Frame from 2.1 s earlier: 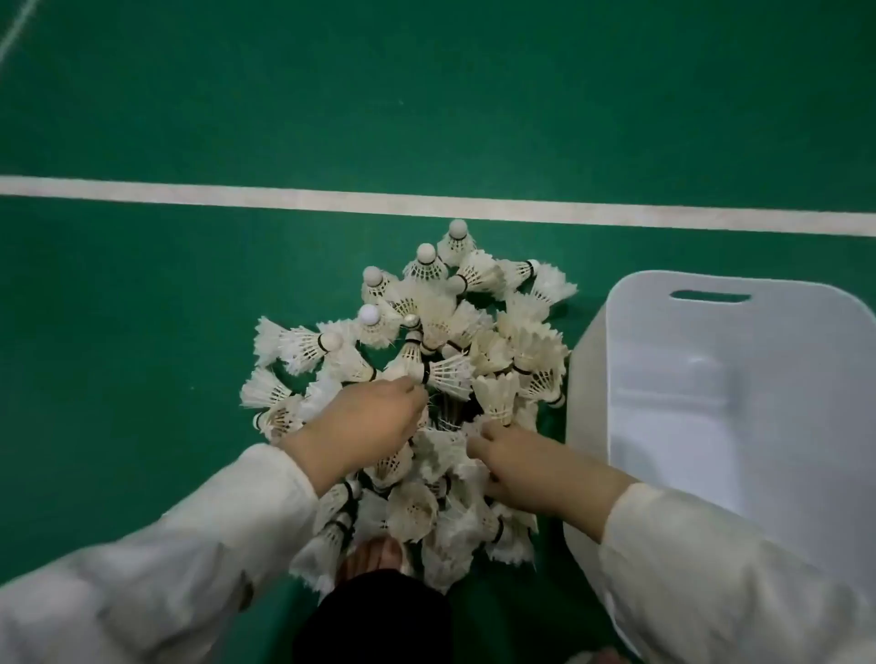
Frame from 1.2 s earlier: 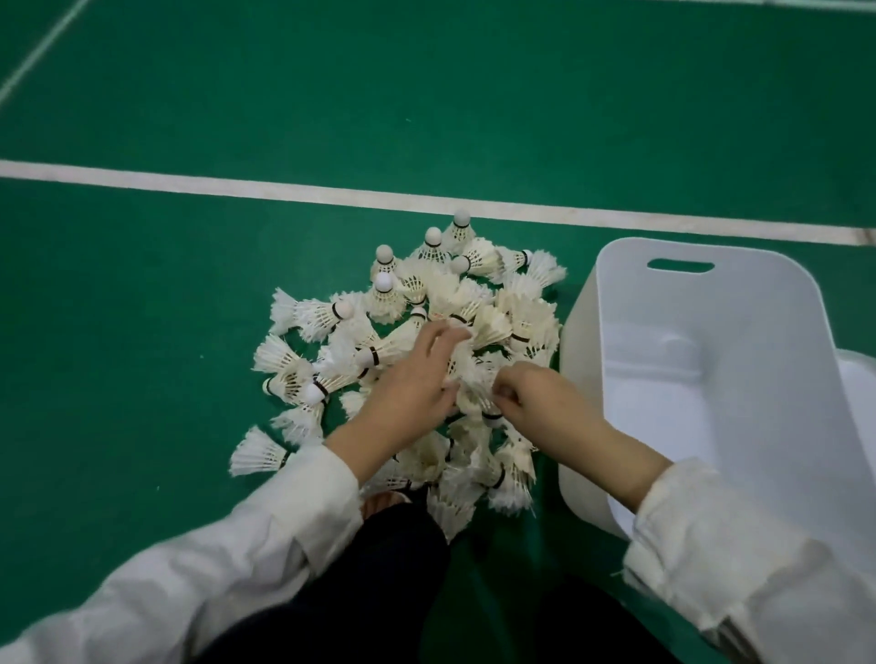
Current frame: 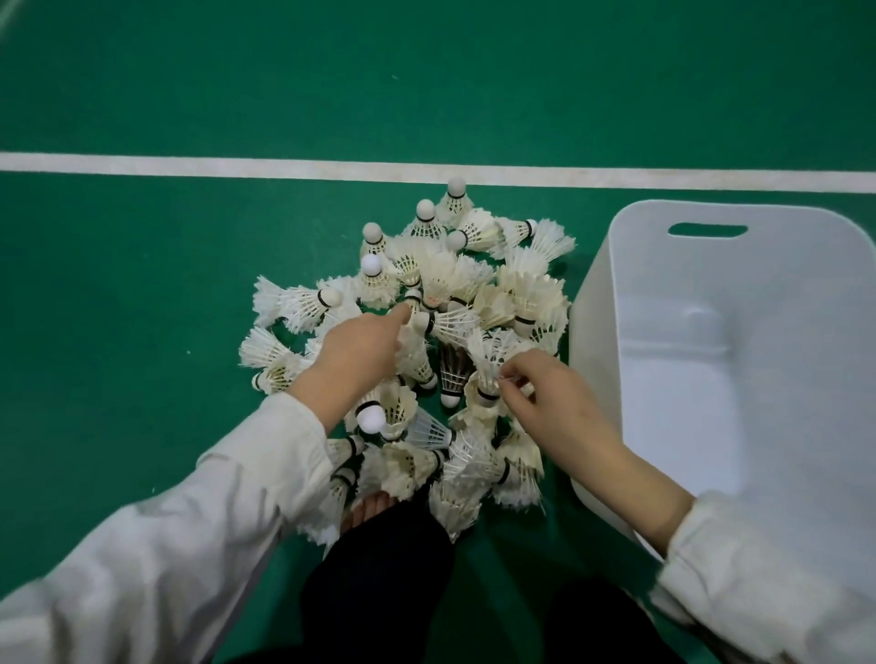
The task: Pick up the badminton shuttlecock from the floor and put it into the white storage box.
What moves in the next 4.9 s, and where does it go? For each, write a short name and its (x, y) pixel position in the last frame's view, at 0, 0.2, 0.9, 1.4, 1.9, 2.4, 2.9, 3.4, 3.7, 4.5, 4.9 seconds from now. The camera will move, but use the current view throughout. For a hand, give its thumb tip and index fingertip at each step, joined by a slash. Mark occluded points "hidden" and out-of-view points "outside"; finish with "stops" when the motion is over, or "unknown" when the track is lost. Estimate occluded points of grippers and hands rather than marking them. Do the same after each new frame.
white feather shuttlecock: (489, 361) (496, 341) (623, 312) (657, 314) stops
white feather shuttlecock: (409, 329) (427, 323) (596, 311) (580, 312) (718, 264) (613, 315) stops
white feather shuttlecock: (374, 408) (391, 409) (519, 430) (512, 435) (540, 401) (524, 361) (577, 286) (686, 335) (686, 338) (698, 324) (698, 324)
white feather shuttlecock: (453, 326) (453, 326) (453, 326) (453, 326) (453, 326) (453, 326) (453, 326) (453, 326) (453, 326) (445, 323) (439, 306)
white feather shuttlecock: hidden hidden hidden hidden hidden (511, 393) (511, 393) (492, 393) (488, 378) (340, 405) (316, 441)
left hand: (388, 337)/(400, 310) (436, 319)/(419, 321) (604, 330)/(590, 326) (590, 341)/(583, 340) (563, 348)/(577, 323) (529, 339)/(558, 327) (514, 299)/(513, 269) (440, 409)/(468, 385) (466, 406)/(456, 398) (353, 367)/(353, 372) (330, 354)/(335, 352)
right hand: (500, 374)/(494, 375) (510, 352)/(504, 357) (649, 320)/(637, 308) (614, 361)/(593, 337) (737, 278)/(743, 283) (671, 280)/(658, 258) (595, 294)/(611, 302) (702, 329)/(704, 336) (717, 327)/(710, 318) (449, 328)/(472, 329) (452, 320)/(455, 323)

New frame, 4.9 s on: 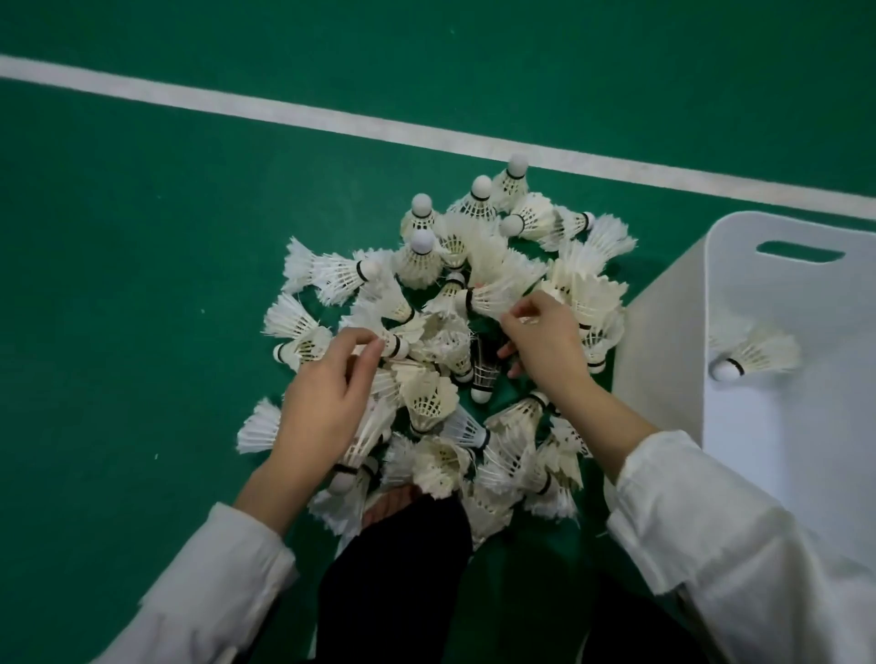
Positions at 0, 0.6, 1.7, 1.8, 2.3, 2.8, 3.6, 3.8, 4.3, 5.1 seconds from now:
white feather shuttlecock: (494, 297) (496, 321) (776, 377) (779, 356) (790, 360) (800, 355) stops
white feather shuttlecock: (372, 337) (396, 317) outside (874, 441) (850, 429) (829, 418) (706, 346) (700, 366) stops
white feather shuttlecock: (364, 438) (365, 441) (769, 514) (755, 508) (741, 503) (750, 508) (786, 380) (842, 388) (798, 382) (742, 508)
left hand: (382, 340)/(383, 337) (398, 335)/(385, 353) (874, 467)/(827, 451) (870, 459)/(815, 438) (843, 444)/(806, 424) (848, 432)/(818, 391) (751, 387)/(731, 384) (791, 385)/(764, 380) (580, 405)/(541, 408) (574, 403)/(571, 404)
right hand: (509, 314)/(511, 318) (501, 305)/(509, 296) (796, 386)/(794, 384) (786, 367)/(792, 370) (800, 377)/(823, 349) (821, 435)/(834, 439) (728, 385)/(734, 330) (824, 398)/(842, 318) (766, 386)/(781, 398) (765, 349)/(744, 333)

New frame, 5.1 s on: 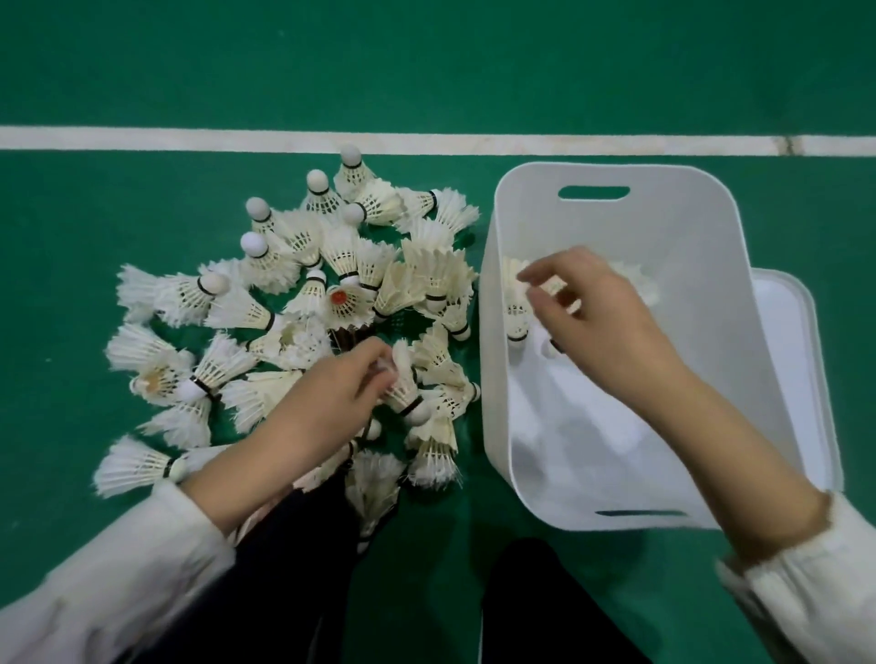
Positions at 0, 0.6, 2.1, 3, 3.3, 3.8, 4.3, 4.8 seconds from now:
white feather shuttlecock: (400, 383) (364, 384) (371, 370) (593, 275) (561, 320) (555, 328) stops
white feather shuttlecock: hidden hidden (229, 356) (463, 302) (502, 315) (511, 316) (635, 269) (630, 321)
white feather shuttlecock: (215, 368) (215, 368) (204, 425) (377, 419) (409, 434) (420, 435) (465, 351) (477, 318)
left hand: (398, 370)/(396, 372) (324, 351)/(326, 334) (225, 359)/(231, 328) (451, 315)/(447, 316) (488, 336)/(481, 336) (498, 339)/(491, 337) (487, 280)/(471, 281) (489, 336)/(470, 321)
right hand: (529, 284)/(516, 273) (381, 382)/(384, 384) (382, 371)/(386, 372) (616, 277)/(613, 283) (582, 317)/(579, 325) (550, 301)/(546, 257) (651, 274)/(647, 280) (646, 298)/(641, 306)

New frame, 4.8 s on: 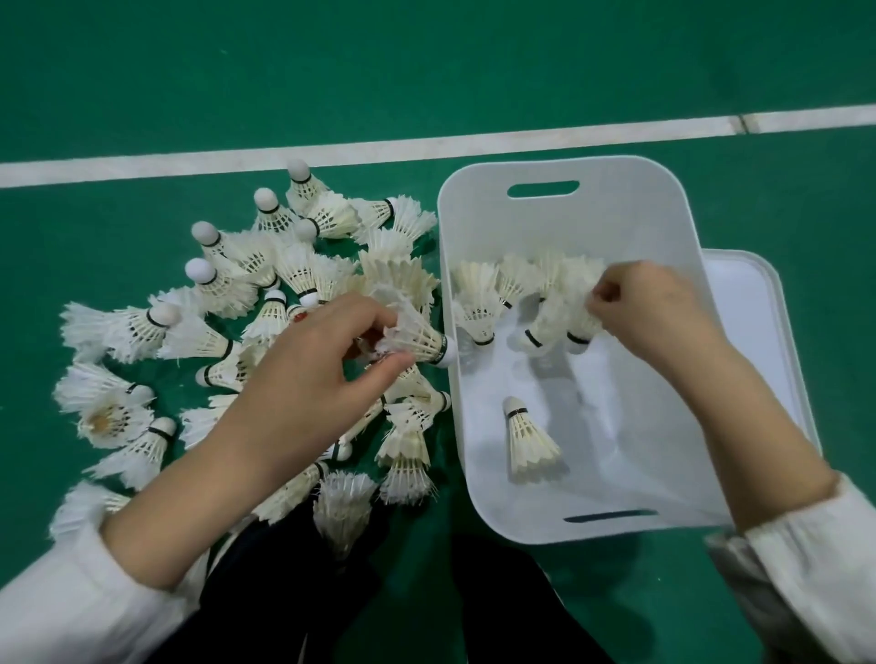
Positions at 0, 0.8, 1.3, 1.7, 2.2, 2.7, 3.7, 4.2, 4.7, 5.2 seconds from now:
white feather shuttlecock: (584, 318) (583, 342) (603, 320) stops
white feather shuttlecock: (413, 333) (410, 333) (417, 326) (520, 267) (564, 338) stops
white feather shuttlecock: hidden hidden hidden (396, 364) (396, 364) (396, 364) (346, 353) stops
white feather shuttlecock: hidden hidden hidden hidden hidden hidden (258, 419) (258, 419) (258, 419) (308, 404)
white feather shuttlecock: hidden hidden hidden hidden (237, 368) (237, 368) (237, 368) (241, 359) (257, 358) (231, 500)
left hand: (419, 353)/(403, 338) (414, 359)/(404, 341) (411, 348)/(405, 334) (386, 338)/(388, 288) (360, 430)/(364, 388) (365, 419)/(352, 381) (243, 391)/(256, 363) (198, 408)/(194, 393) (248, 362)/(233, 369) (291, 413)/(308, 369)
right hand: (598, 293)/(594, 301) (599, 343)/(596, 349) (553, 291)/(550, 257) (520, 291)/(533, 298) (604, 344)/(608, 353) (603, 324)/(609, 301) (355, 406)/(335, 376) (347, 395)/(346, 390) (337, 385)/(345, 383) (342, 381)/(347, 379)

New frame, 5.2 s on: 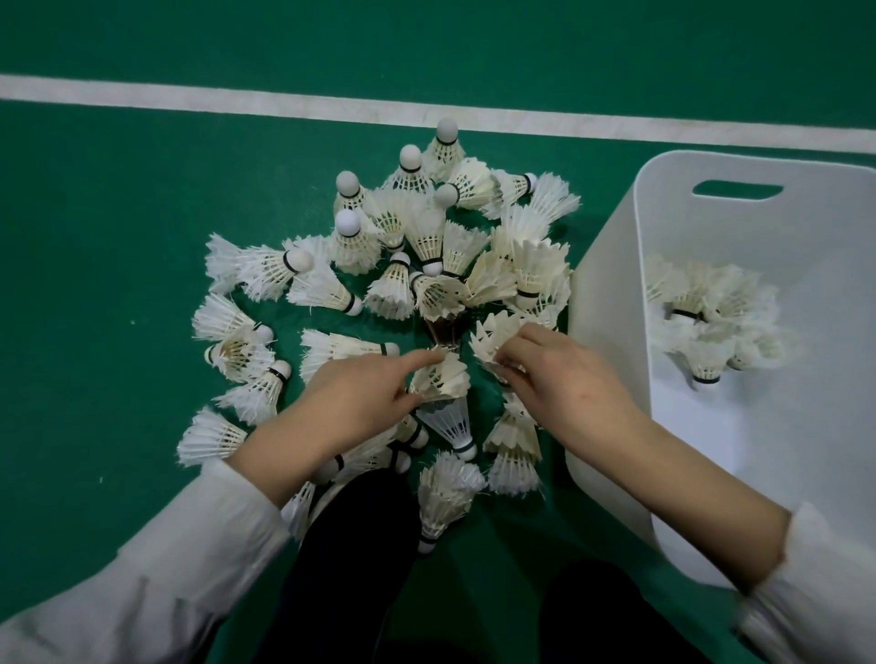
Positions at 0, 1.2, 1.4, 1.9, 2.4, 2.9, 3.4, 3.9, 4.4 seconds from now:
white feather shuttlecock: (498, 341) (656, 367) (616, 374) (678, 378) stops
white feather shuttlecock: (441, 378) (580, 360) (593, 361) (612, 357) (648, 315) (654, 376) (682, 398) (712, 421) (712, 421)
white feather shuttlecock: (348, 456) (452, 449) (465, 445) (481, 447) (528, 411) (566, 352) (604, 359) (786, 327) (668, 383)
left hand: (431, 385)/(450, 343) (568, 372)/(548, 366) (580, 373)/(560, 367) (592, 368)/(574, 365) (588, 312)/(576, 286) (577, 364)/(558, 360) (616, 377)/(585, 370) (523, 322)/(523, 289) (464, 354)/(471, 326)
right hand: (497, 364)/(497, 362) (662, 374)/(656, 378) (619, 376)/(609, 378) (670, 342)/(657, 307) (657, 327)/(651, 324) (670, 377)/(677, 378) (664, 373)/(641, 307) (806, 345)/(824, 354) (686, 378)/(685, 380)

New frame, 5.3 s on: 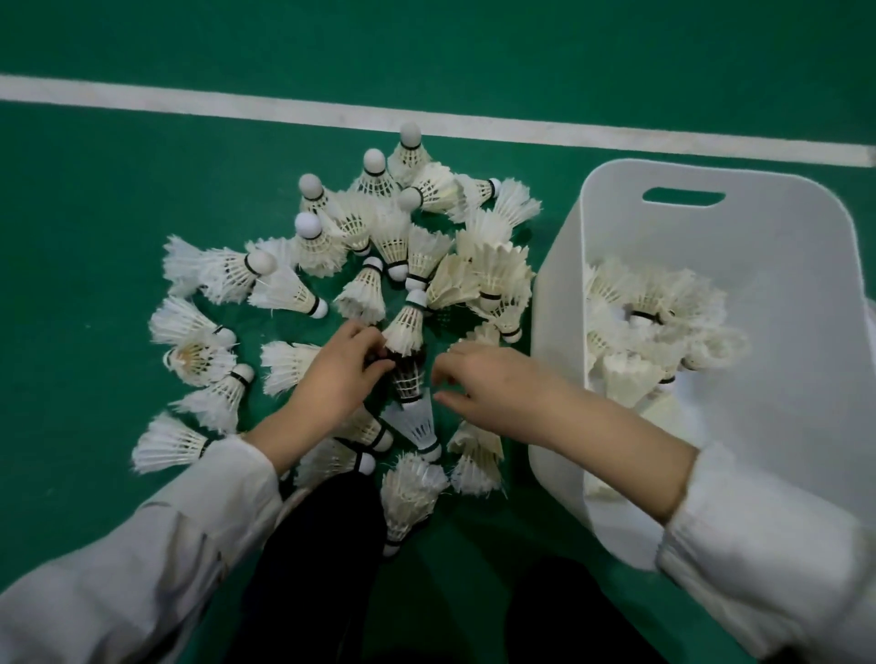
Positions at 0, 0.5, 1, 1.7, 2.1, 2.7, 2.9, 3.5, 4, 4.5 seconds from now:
black feather shuttlecock: (407, 378) (423, 381) (435, 354) (441, 345) (430, 374) (495, 290) (666, 253) (740, 373) (702, 386) hidden
white feather shuttlecock: (286, 366) (286, 366) (290, 368) (253, 362) (315, 433) (380, 383) (450, 394) (567, 463) (590, 480) (580, 484)
white feather shuttlecock: (329, 363) (329, 363) (329, 363) (329, 363) (332, 357) (450, 269) (562, 258) (703, 342) (713, 376) (685, 363)
left hand: (391, 360)/(380, 351) (415, 374)/(403, 374) (310, 358)/(285, 337) (225, 320)/(229, 325) (334, 363)/(309, 350) (434, 283)/(434, 286) (547, 288)/(531, 288) (678, 378)/(653, 371) (699, 424)/(675, 407) (696, 411)/(679, 361)
right hand: (433, 385)/(434, 378) (426, 395)/(413, 354) (442, 375)/(453, 359) (448, 366)/(447, 360) (436, 381)/(433, 375) (497, 314)/(493, 306) (673, 273)/(686, 269) (747, 393)/(737, 392) (720, 400)/(712, 372) (688, 397)/(690, 395)

